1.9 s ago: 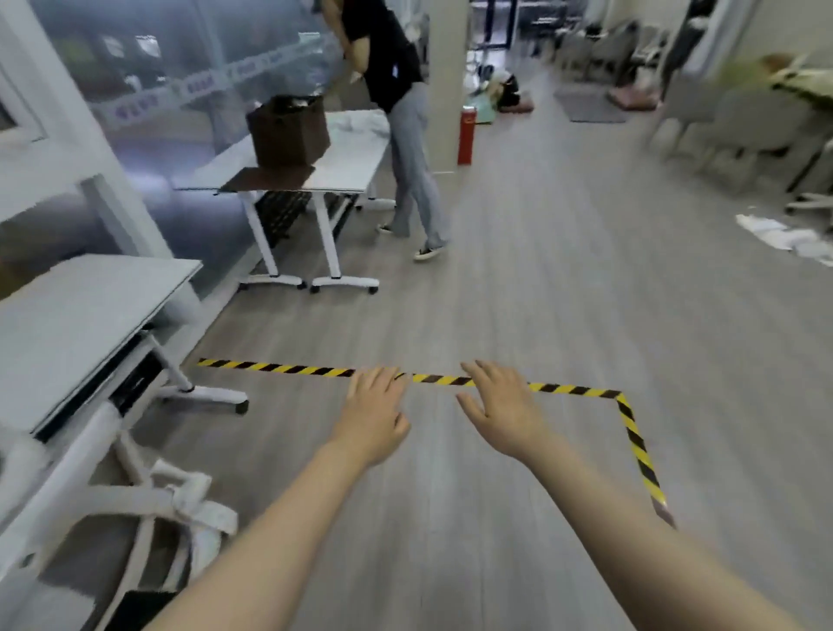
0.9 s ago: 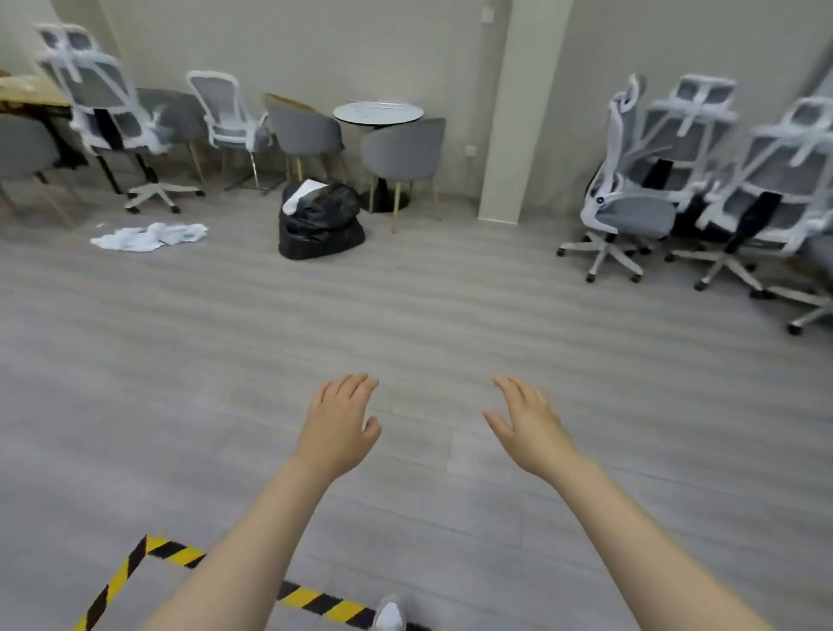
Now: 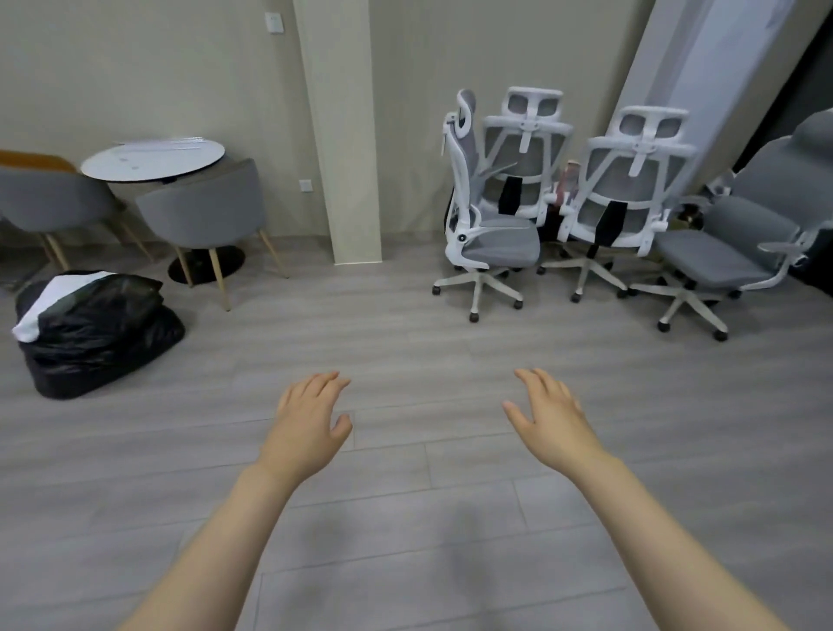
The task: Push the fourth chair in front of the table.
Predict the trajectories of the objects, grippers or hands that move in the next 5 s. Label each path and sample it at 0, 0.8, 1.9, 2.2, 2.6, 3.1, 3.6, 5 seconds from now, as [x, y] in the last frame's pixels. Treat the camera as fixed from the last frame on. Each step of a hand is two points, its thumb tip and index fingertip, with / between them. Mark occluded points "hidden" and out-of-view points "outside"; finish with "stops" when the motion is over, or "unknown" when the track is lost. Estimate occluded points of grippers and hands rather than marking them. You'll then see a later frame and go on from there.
white office chair with grey mesh: [471, 215] [471, 215] [471, 215] [470, 217] [472, 221] [478, 233] [496, 273] outside
left hand: [345, 414]/[344, 384] [329, 212]/[331, 200] [427, 110]/[432, 107] [450, 102]/[461, 90] [460, 111]/[473, 98] [468, 121]/[476, 114] [486, 145]/[498, 136] [521, 459]/[576, 500]
right hand: [509, 401]/[521, 370] [422, 205]/[432, 197] [457, 112]/[463, 104] [459, 107]/[466, 98] [463, 107]/[469, 99] [478, 122]/[483, 121] [500, 156]/[505, 150] [463, 501]/[470, 534]

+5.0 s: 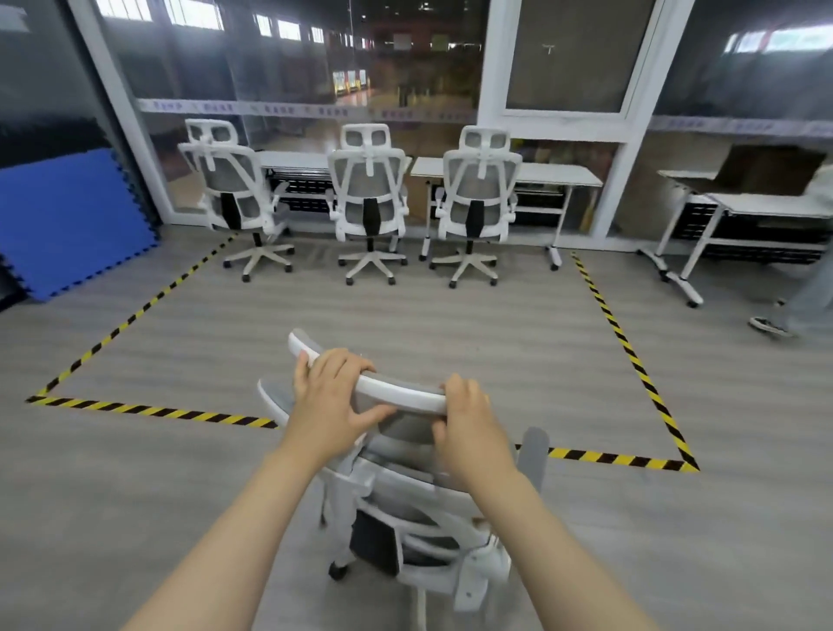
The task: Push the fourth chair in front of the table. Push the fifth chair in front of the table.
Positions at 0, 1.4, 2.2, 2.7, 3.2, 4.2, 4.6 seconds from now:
white office chair with grey mesh: [401, 492] [547, 213] [575, 174] [585, 159] [595, 150] [555, 151] [555, 151]
left hand: [393, 405]/[373, 374] [549, 187]/[541, 185] [575, 156]/[570, 153] [586, 142]/[580, 142] [590, 136]/[587, 132] [501, 172]/[489, 171] [463, 188]/[448, 194]
right hand: [441, 414]/[445, 389] [590, 204]/[589, 197] [606, 168]/[605, 161] [613, 154]/[612, 147] [615, 147]/[616, 140] [511, 162]/[505, 153] [461, 173]/[450, 168]

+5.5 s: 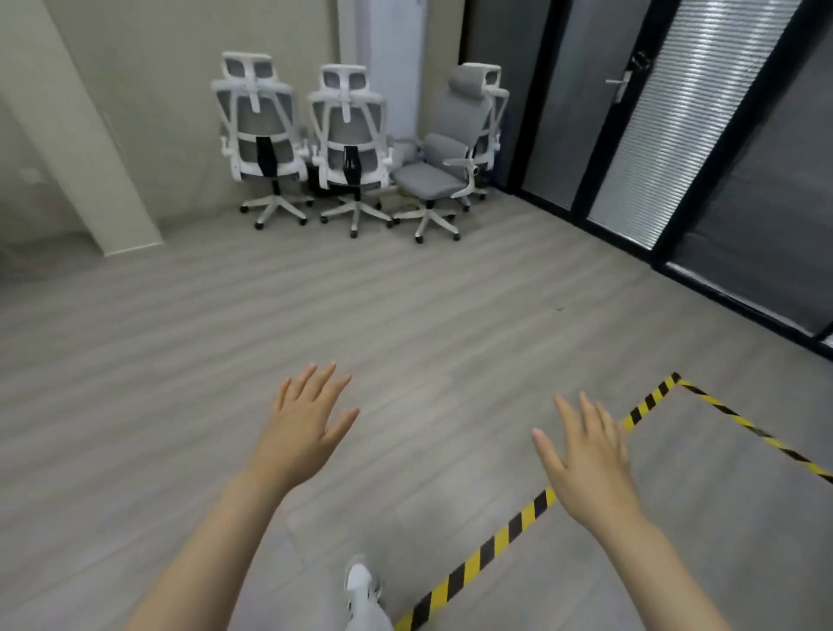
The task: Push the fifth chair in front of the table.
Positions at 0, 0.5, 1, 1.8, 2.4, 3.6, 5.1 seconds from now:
white office chair with grey mesh: [258, 130] [258, 130] [258, 130] [258, 130] [258, 130] [265, 133] [238, 172]
left hand: [352, 407]/[347, 371] [333, 219]/[330, 214] [349, 157]/[341, 162] [307, 105]/[301, 111] [286, 88]/[279, 92] [238, 48]/[238, 57] [220, 73]/[223, 82]
right hand: [541, 427]/[560, 394] [447, 226]/[465, 226] [433, 171]/[443, 164] [368, 108]/[377, 110] [328, 85]/[332, 84] [256, 59]/[260, 60] [231, 66]/[231, 76]

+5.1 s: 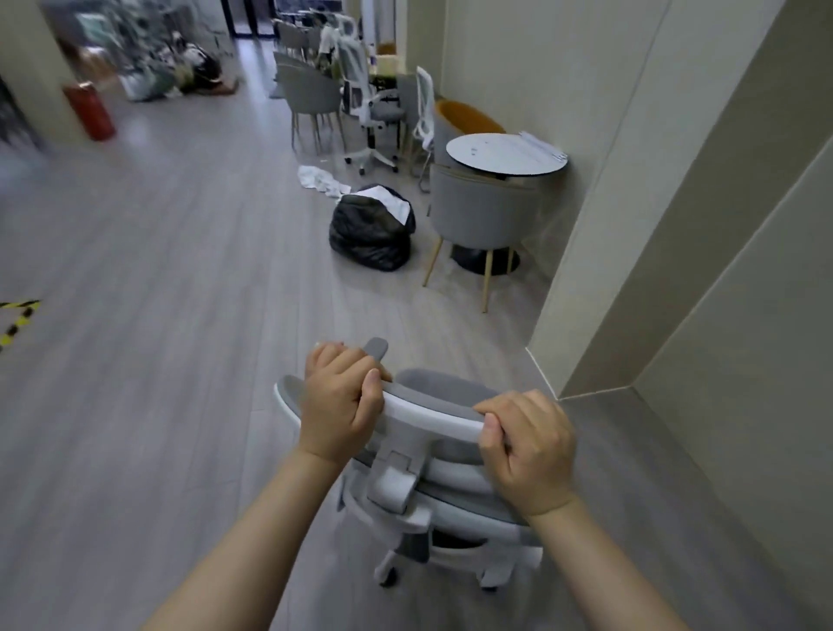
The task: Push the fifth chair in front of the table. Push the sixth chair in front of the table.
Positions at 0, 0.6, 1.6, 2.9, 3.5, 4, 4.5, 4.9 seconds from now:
white office chair with grey mesh: [423, 481] [155, 463] outside hidden hidden hidden hidden hidden
left hand: [365, 362]/[376, 382] outside outside unknown
right hand: [495, 400]/[482, 411] [89, 321]/[111, 343] outside unknown

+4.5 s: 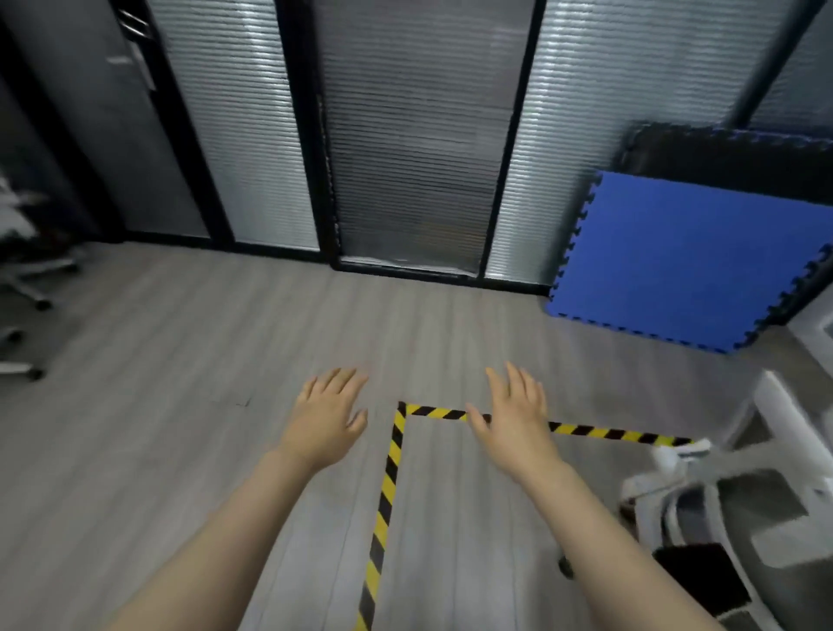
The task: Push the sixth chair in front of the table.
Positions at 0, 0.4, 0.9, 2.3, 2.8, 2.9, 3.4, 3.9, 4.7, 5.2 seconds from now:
left hand: [368, 405]/[364, 372] [61, 384]/[67, 359] outside outside outside outside outside outside outside outside
right hand: [472, 398]/[492, 361] [206, 334]/[230, 303] outside outside outside outside outside outside outside outside

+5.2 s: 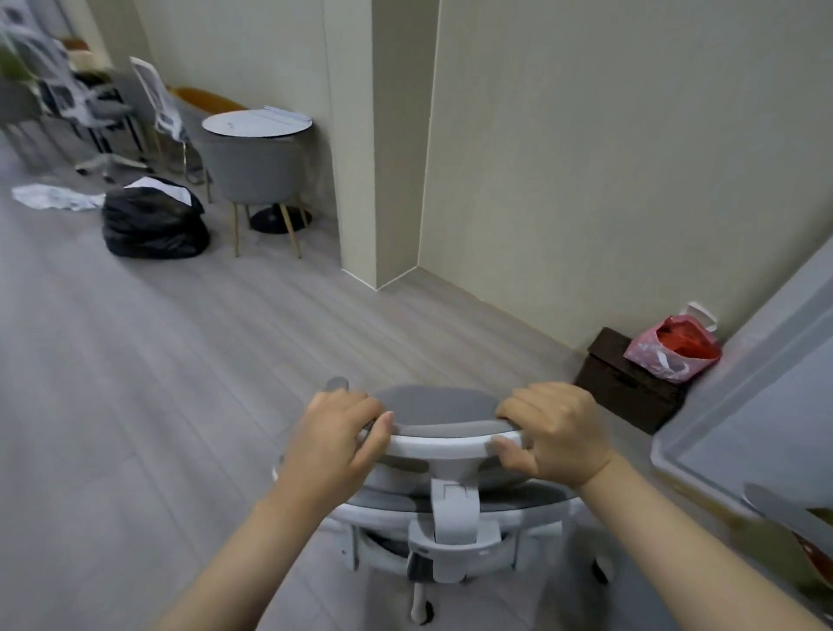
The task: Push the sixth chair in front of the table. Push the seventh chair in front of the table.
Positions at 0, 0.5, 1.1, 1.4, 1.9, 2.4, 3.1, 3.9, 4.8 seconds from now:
white office chair with grey mesh: [442, 510] outside outside outside hidden hidden hidden hidden hidden
left hand: [384, 408]/[378, 433] outside unknown
right hand: [487, 421]/[512, 421] [59, 535]/[93, 543] outside unknown

